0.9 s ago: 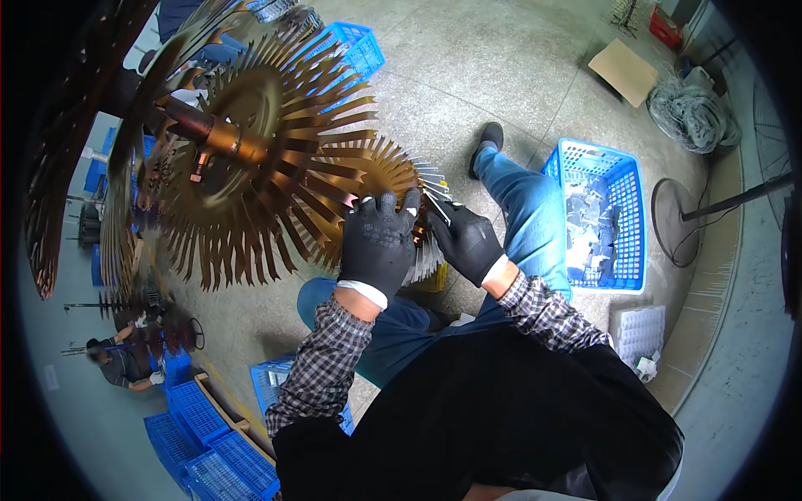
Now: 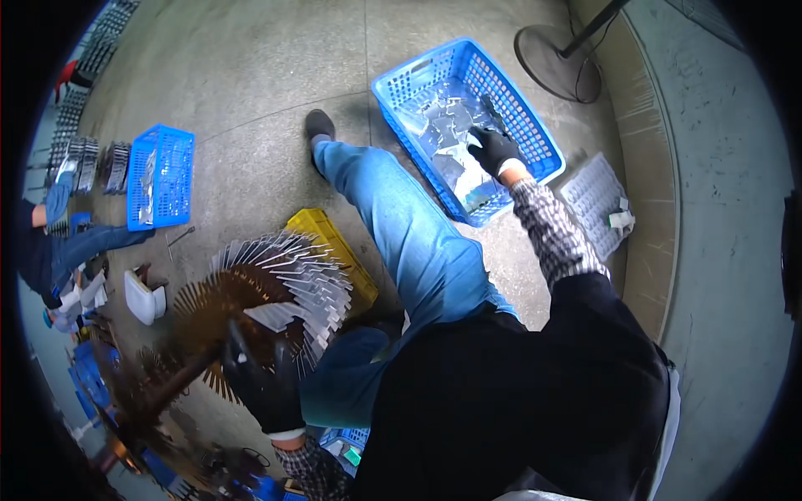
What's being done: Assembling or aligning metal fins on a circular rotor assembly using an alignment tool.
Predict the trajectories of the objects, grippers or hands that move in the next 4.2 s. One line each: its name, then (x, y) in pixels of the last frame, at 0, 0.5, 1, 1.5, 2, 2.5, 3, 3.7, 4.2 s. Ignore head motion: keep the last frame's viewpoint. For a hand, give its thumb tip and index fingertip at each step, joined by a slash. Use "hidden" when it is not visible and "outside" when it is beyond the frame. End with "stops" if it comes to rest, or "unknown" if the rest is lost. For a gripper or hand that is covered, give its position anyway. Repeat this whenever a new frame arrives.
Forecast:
flat silver metal fin plate: hidden hidden (475, 148) (317, 267) (283, 318) (286, 271) (280, 275) (289, 287) (296, 277)
flat silver metal fin plate: hidden hidden (475, 148) (317, 276) (282, 341) (236, 364) (292, 372) stops
left hand: (283, 345)/(242, 320) (280, 363)/(240, 341) (268, 356)/(237, 335) (289, 354)/(257, 332) (284, 359)/(284, 339) (246, 389)/(235, 371) (279, 380)/(242, 338) (276, 379)/(244, 331) (280, 379)/(247, 333)
right hand: (474, 149)/(474, 129) (459, 184)/(463, 180) (485, 149)/(488, 157) (339, 253)/(324, 243) (308, 322)/(292, 316) (318, 279)/(290, 272) (291, 279)/(288, 272) (302, 293)/(296, 283) (308, 283)/(312, 280)

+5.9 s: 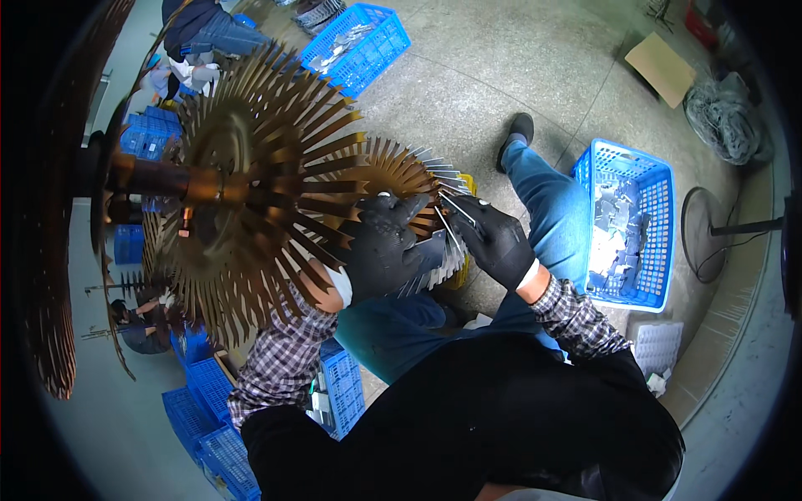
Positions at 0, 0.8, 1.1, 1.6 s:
flat silver metal fin plate: (422, 258) (423, 264) (418, 260) (420, 216)
left hand: (425, 248)/(405, 245) (415, 253)/(397, 247) (406, 255)/(402, 244) (400, 219)/(413, 197)
right hand: (464, 227)/(457, 201) (459, 230)/(447, 196) (459, 232)/(444, 199) (503, 222)/(488, 182)

